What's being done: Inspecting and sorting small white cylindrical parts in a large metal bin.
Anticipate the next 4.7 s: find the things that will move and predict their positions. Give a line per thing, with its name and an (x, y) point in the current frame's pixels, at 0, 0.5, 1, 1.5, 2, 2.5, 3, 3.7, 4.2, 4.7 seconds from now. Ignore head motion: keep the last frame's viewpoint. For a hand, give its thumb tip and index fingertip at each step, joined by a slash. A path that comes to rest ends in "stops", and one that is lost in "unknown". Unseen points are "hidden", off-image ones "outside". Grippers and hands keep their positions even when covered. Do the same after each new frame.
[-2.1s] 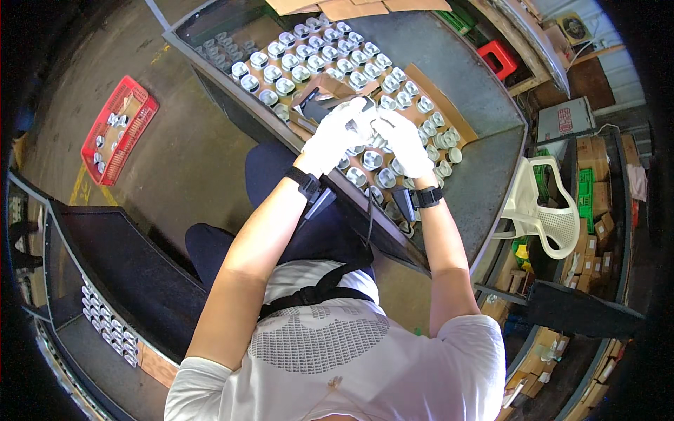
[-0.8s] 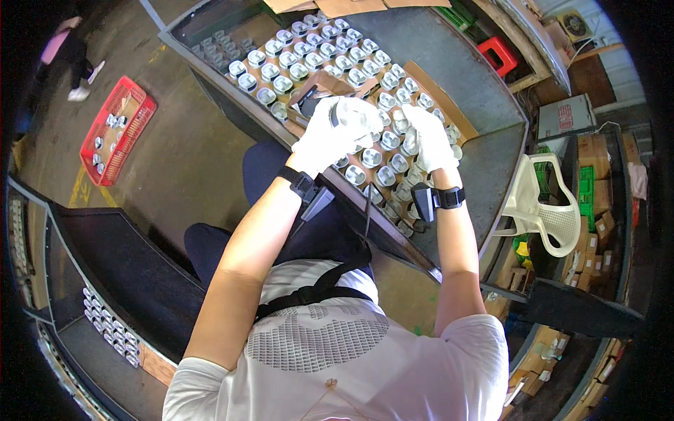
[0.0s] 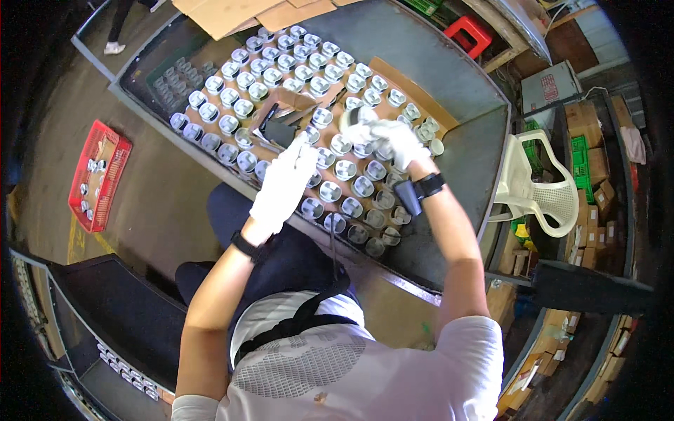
silver piston with dark skirt: (358, 122) (421, 68) (395, 111) (393, 120) (389, 136) stops
silver piston with dark skirt: (396, 97) (396, 97) (396, 97) (396, 97) (396, 97) (396, 100) (392, 101) (368, 102) (363, 138) (330, 158)
left hand: (310, 163)/(305, 141) (296, 182)/(301, 161) (295, 192)/(302, 171) (295, 194)/(301, 172) (295, 191)/(301, 170) (288, 201)/(295, 177) (287, 203)/(295, 179) (296, 190)/(294, 182) (310, 157)/(313, 142) (330, 179)/(330, 146)
right hand: (374, 129)/(368, 128) (422, 90)/(421, 95) (389, 121)/(391, 124) (394, 121)/(396, 121) (431, 73)/(435, 76) (390, 107)/(395, 99) (393, 100)/(391, 99) (367, 122)/(366, 109) (376, 146)/(366, 133) (358, 152)/(343, 145)

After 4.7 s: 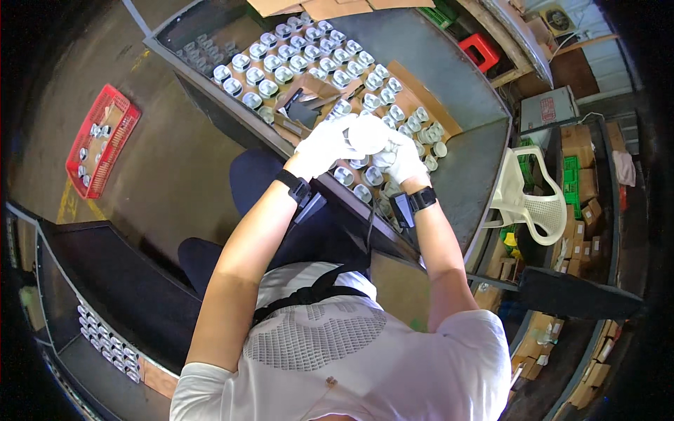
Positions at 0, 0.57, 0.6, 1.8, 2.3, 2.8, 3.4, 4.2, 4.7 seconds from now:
silver piston with dark skirt: (366, 135) (366, 136) (367, 136) (353, 126) (356, 128) (355, 128) (359, 126) (345, 112) (328, 106)
left hand: (363, 154)/(365, 126) (358, 154)/(363, 126) (357, 154)/(362, 126) (355, 141)/(344, 112) (352, 126)/(355, 113) (361, 154)/(353, 109) (365, 152)/(353, 111) (356, 134)/(342, 102) (344, 115)/(334, 102)
right hand: (386, 137)/(372, 129) (374, 145)/(368, 134) (374, 146)/(368, 134) (363, 137)/(355, 129) (363, 143)/(358, 133) (372, 138)/(364, 133) (397, 111)/(383, 119) (387, 126)/(376, 122) (381, 131)/(369, 124)

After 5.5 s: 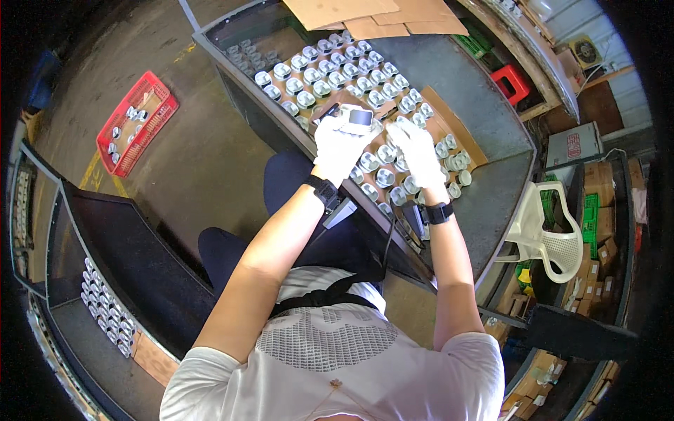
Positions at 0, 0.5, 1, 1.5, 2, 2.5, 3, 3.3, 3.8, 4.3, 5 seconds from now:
silver piston with dark skirt: (358, 121) (359, 121) (359, 120) (364, 120) (218, 99) (209, 118) (334, 120) (367, 137) (433, 129) (513, 87) (443, 139)
left hand: (378, 130)/(367, 121) (372, 137)/(361, 122) (369, 139)/(358, 119) (375, 138)/(365, 122) (205, 91)/(223, 85) (205, 101)/(236, 94) (334, 116)/(349, 99) (355, 121)/(361, 105) (400, 168)/(405, 124) (349, 155)/(362, 137) (342, 167)/(357, 151)
right hand: (391, 137)/(390, 131) (362, 128)/(374, 114) (363, 134)/(374, 118) (362, 141)/(372, 115) (372, 171)/(375, 141) (356, 169)/(355, 143) (389, 155)/(382, 133) (381, 147)/(368, 146) (424, 154)/(415, 155) (516, 89)/(511, 92) (445, 145)/(445, 146)

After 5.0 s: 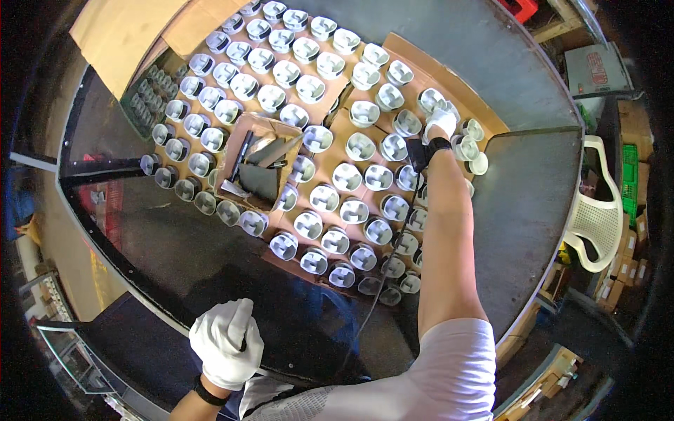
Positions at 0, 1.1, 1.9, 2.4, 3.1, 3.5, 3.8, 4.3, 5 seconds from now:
silver piston with dark skirt: (432, 101) (416, 104) stops
silver piston with dark skirt: (284, 245) (283, 246) (289, 243) (310, 265) (283, 329) (264, 346) (262, 344) (266, 351) (245, 381)
left hand: (246, 324)/(251, 306) (250, 320)/(254, 307) (256, 315)/(251, 305) (255, 305)/(250, 286) (303, 354)/(303, 301) (302, 336)/(283, 281) (297, 319)/(285, 264) (304, 314)/(278, 259) (296, 338)/(267, 285)
right hand: (437, 105)/(438, 103) (291, 255)/(297, 250) (279, 249)/(287, 242) (339, 255)/(330, 227) (334, 266)/(323, 241) (311, 303)/(307, 286) (309, 308)/(301, 288) (304, 300)/(300, 283) (349, 282)/(334, 260)

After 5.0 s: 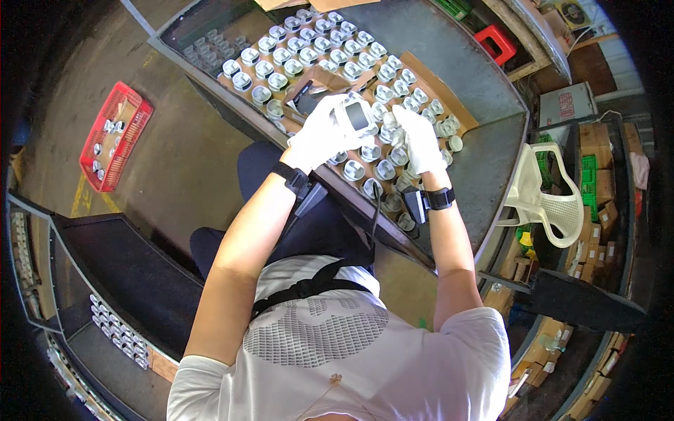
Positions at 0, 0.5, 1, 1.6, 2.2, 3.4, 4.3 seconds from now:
silver piston with dark skirt: (355, 117) (351, 121) (353, 116) (321, 158) (315, 162) stops
silver piston with dark skirt: (338, 156) (338, 156) (338, 156) (338, 156) (335, 157) (371, 120) (368, 121)
left hand: (368, 138)/(357, 105) (363, 136)/(355, 107) (350, 112)/(350, 94) (299, 107)/(296, 105) (300, 110)/(297, 110) (314, 102)/(314, 93) (368, 140)/(373, 118)
right hand: (400, 113)/(389, 112) (395, 121)/(383, 108) (364, 145)/(349, 133) (330, 161)/(328, 156) (326, 163)/(328, 163) (379, 136)/(375, 119) (384, 128)/(376, 119)

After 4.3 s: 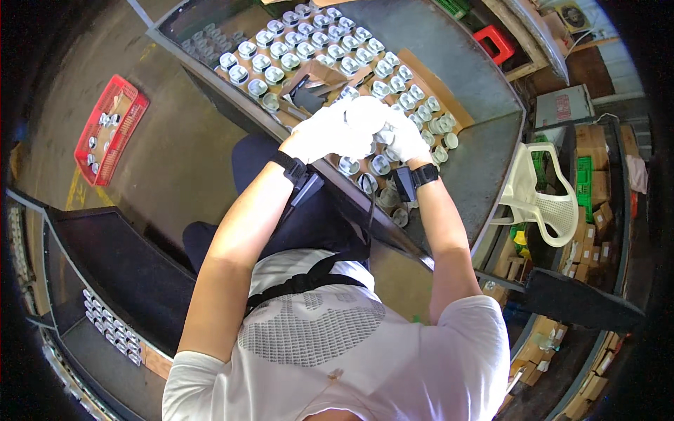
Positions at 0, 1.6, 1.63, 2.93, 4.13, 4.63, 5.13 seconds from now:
silver piston with dark skirt: (365, 115) (360, 120) (360, 119) (349, 119) (331, 143) stops
silver piston with dark skirt: hidden hidden hidden hidden (346, 132) (346, 126) (373, 112)
left hand: (365, 133)/(370, 112) (365, 141)/(361, 103) (364, 141)/(361, 103) (331, 95)/(324, 83) (302, 106)/(303, 98) (303, 108)/(303, 99) (311, 102)/(308, 95)
right hand: (381, 122)/(373, 113) (379, 107)/(367, 108) (380, 105)/(367, 107) (360, 120)/(356, 123) (343, 143)/(344, 140) (345, 133)/(344, 133) (382, 128)/(376, 115)

